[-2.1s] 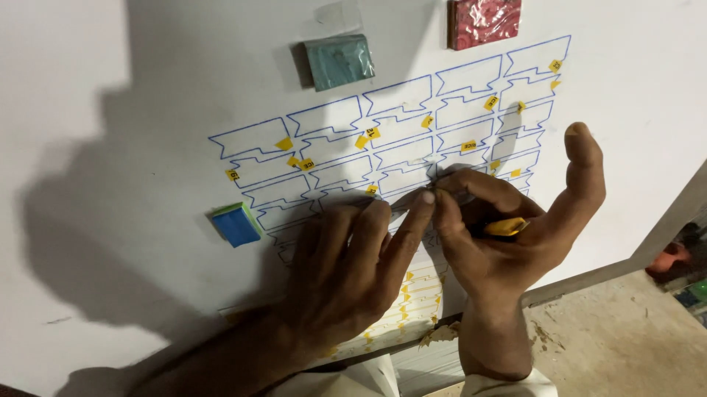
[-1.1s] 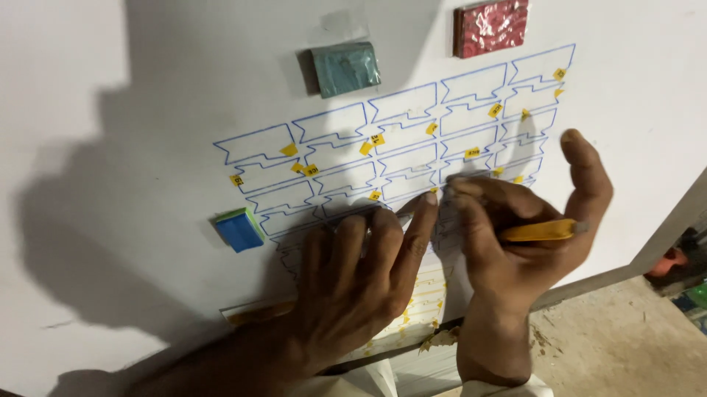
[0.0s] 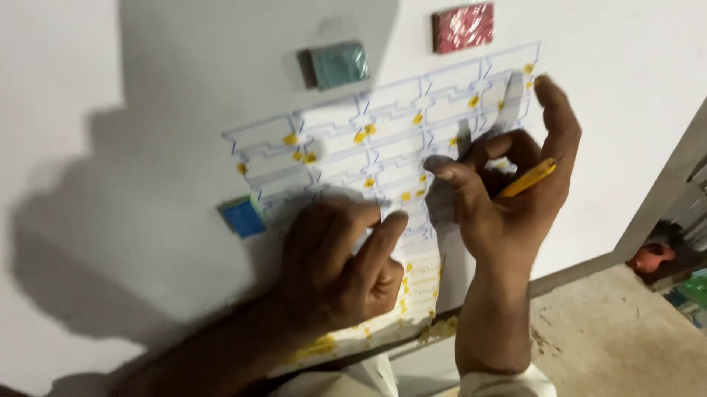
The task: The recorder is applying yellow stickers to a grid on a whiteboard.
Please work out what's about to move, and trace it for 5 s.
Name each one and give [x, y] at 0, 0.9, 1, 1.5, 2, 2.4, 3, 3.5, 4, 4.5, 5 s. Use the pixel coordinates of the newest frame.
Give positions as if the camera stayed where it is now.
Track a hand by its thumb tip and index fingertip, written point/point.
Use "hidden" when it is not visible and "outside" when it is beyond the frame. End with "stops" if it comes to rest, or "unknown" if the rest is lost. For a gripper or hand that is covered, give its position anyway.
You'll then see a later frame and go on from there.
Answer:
yellow utility knife: [524, 181] [499, 309] [492, 318] [515, 223] [480, 231] [480, 226] [526, 206] [510, 191] [542, 272] [453, 368] hidden
sheet of yellow price stickers: [359, 309] [359, 309] [359, 309] [359, 309] [359, 309] [359, 309] [359, 309] [359, 309] [359, 309] [341, 332] [342, 317]
small yellow sticker piece: hidden [411, 266] [414, 265] [421, 202] [401, 201] [403, 200] [406, 193] [406, 193] [406, 193] hidden hidden
left hand: [369, 245]/[397, 213] [369, 309]/[408, 252] [368, 311]/[404, 253] [344, 273]/[373, 238] [352, 251]/[374, 222] [358, 251]/[378, 218] [375, 253]/[389, 214] [364, 243]/[378, 217] [343, 277]/[370, 252] [345, 344]/[337, 339] [332, 371]/[339, 370]
right hand: [431, 158]/[535, 93] [418, 276]/[503, 227] [417, 269]/[513, 242] [436, 206]/[522, 159] [415, 206]/[518, 157] [412, 201]/[514, 143] [464, 191]/[560, 139] [416, 177]/[523, 114] [491, 253]/[539, 215] [437, 355]/[446, 346] [408, 342]/[405, 342]

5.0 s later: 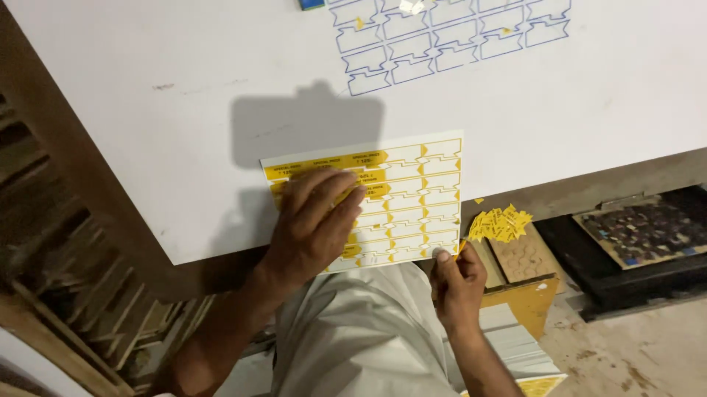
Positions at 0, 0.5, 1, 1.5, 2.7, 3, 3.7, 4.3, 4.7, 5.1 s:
yellow utility knife: hidden hidden hidden hidden [396, 190] [427, 201] [400, 186] [397, 183] [401, 179] [403, 182]
sheet of yellow price stickers: [370, 207] [363, 218] [370, 215] [365, 212] [329, 177] stops
left hand: [353, 207]/[359, 187] [342, 198]/[353, 184] [346, 203]/[353, 192] [349, 197]/[347, 183] [339, 183]/[327, 149] [338, 183]/[334, 138] [339, 167]/[336, 147] [344, 172]/[343, 148] [344, 169]/[341, 147] [338, 167]/[331, 161]
right hand: [441, 249]/[438, 253] [467, 261]/[445, 214] [493, 219]/[448, 201] [495, 217]/[449, 199] [358, 181]/[364, 185] [392, 190]/[393, 192] [413, 212]/[399, 165] [404, 205]/[373, 166] [401, 203]/[372, 160] [399, 200]/[376, 164]

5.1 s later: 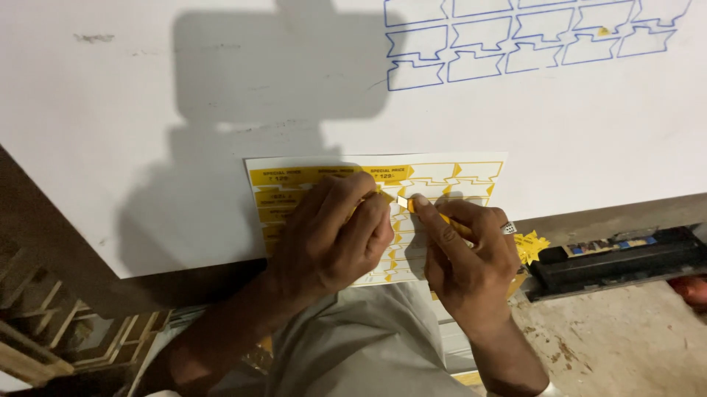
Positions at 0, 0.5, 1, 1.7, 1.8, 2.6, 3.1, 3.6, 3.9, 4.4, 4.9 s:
yellow utility knife: [447, 221] [449, 223] [532, 285] [435, 222] [444, 223] [442, 223] [442, 220] [442, 218] [440, 223] [423, 205] [431, 202]
yellow price sticker: hidden [361, 214] [489, 259] hidden hidden hidden hidden hidden hidden hidden hidden
yellow price sticker: [387, 173] [387, 173] [387, 173] [387, 173] [387, 173] [387, 173] [387, 173] [387, 173] [387, 173] [374, 188] [390, 195]
left hand: [379, 204]/[377, 202] [354, 232]/[346, 230] [393, 257]/[380, 263] [373, 196]/[389, 173] [375, 198]/[389, 175] [376, 200]/[390, 178] [380, 198]/[390, 177] [377, 202]/[388, 174] [381, 194]/[383, 181] [354, 194]/[358, 191] [382, 203]/[378, 194]
right hand: [435, 236]/[421, 199] [447, 225]/[450, 211] [491, 266]/[522, 250] [452, 246]/[441, 209] [434, 244]/[421, 205] [429, 235]/[414, 202] [429, 236]/[415, 196] [427, 232]/[413, 191] [426, 240]/[411, 197] [436, 228]/[427, 188] [388, 200]/[425, 150]

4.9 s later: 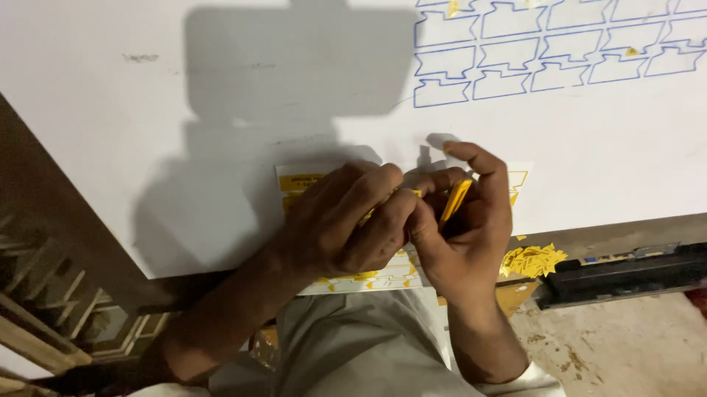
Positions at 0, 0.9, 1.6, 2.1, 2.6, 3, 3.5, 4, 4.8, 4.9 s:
yellow utility knife: [454, 202] [593, 292] [417, 282] [408, 288] [410, 287] [409, 282] [410, 283] [414, 284] [406, 297] [411, 298]
sheet of yellow price stickers: [403, 232] [419, 246] [419, 194] [411, 195] [409, 192] [409, 192] [409, 192] [409, 192] [408, 186] [406, 184]
yellow price sticker: hidden hidden [379, 242] [379, 242] [379, 242] [379, 242] [379, 242] [377, 240] [367, 273] [373, 270]
left hand: [405, 202]/[402, 194] [366, 262]/[369, 232] [360, 268]/[372, 250] [358, 268]/[366, 251] [359, 262]/[367, 248] [359, 262]/[369, 245] [364, 263]/[371, 243] [371, 258]/[372, 251] [367, 280]/[351, 267] [359, 279]/[357, 265]
right hand: [410, 199]/[449, 149] [543, 268]/[616, 259] [411, 300]/[399, 269] [395, 301]/[392, 271] [390, 299]/[392, 264] [396, 295]/[392, 262] [395, 291]/[394, 259] [396, 289]/[398, 258] [363, 286]/[406, 246] [369, 277]/[414, 242]

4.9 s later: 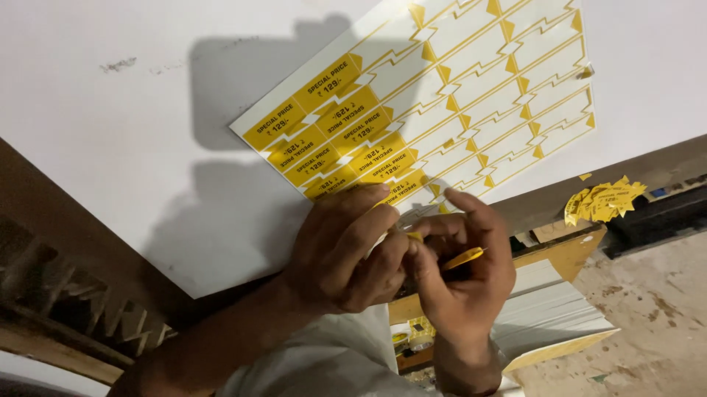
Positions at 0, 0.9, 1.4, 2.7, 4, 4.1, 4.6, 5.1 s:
yellow utility knife: [462, 259] [658, 232] [453, 221] [459, 224] [483, 263] [482, 264] [470, 304] [478, 361]
sheet of yellow price stickers: [428, 116] [426, 119] [424, 128] [427, 141] stops
yellow price sticker: [402, 190] [402, 190] [402, 190] [393, 196] [419, 254] [414, 253] [417, 297] [419, 312]
left hand: [395, 245]/[391, 230] [408, 225]/[409, 178] [394, 209]/[391, 181] [386, 207]/[380, 201] [387, 257]/[381, 248] [396, 258]/[387, 242] [406, 304]/[403, 293] [417, 310]/[412, 300]
right hand: [408, 244]/[453, 195] [624, 196]/outside [441, 232]/[431, 203] [436, 243]/[427, 203] [426, 251]/[457, 217] [423, 258]/[449, 223] [417, 294]/[436, 268] [421, 304]/[432, 304]

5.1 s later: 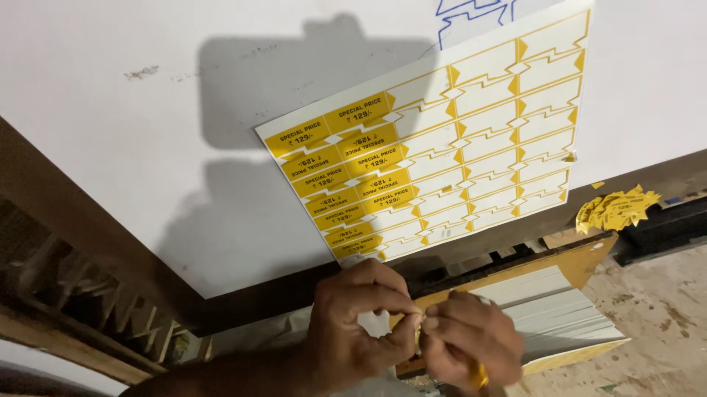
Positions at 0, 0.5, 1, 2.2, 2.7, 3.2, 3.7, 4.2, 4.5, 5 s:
yellow utility knife: [477, 373] [669, 250] [470, 327] outside outside outside outside outside outside [538, 204]
sheet of yellow price stickers: [433, 151] [433, 151] [433, 151] [430, 161] [441, 164] stops
yellow price sticker: [421, 322] [611, 211] hidden hidden hidden hidden hidden hidden hidden hidden
small yellow sticker piece: hidden [407, 277] [397, 293] hidden outside outside hidden hidden hidden hidden
left hand: [419, 321]/[414, 311] [378, 292]/[398, 283] [356, 295]/[384, 287] [413, 134]/[416, 86] [465, 6]/outside outside outside outside outside [423, 135]/[452, 64]
right hand: [422, 314]/[434, 314] [636, 216]/[703, 194] [408, 294]/[435, 282] [628, 117]/outside outside outside outside outside outside [544, 222]/[552, 177]

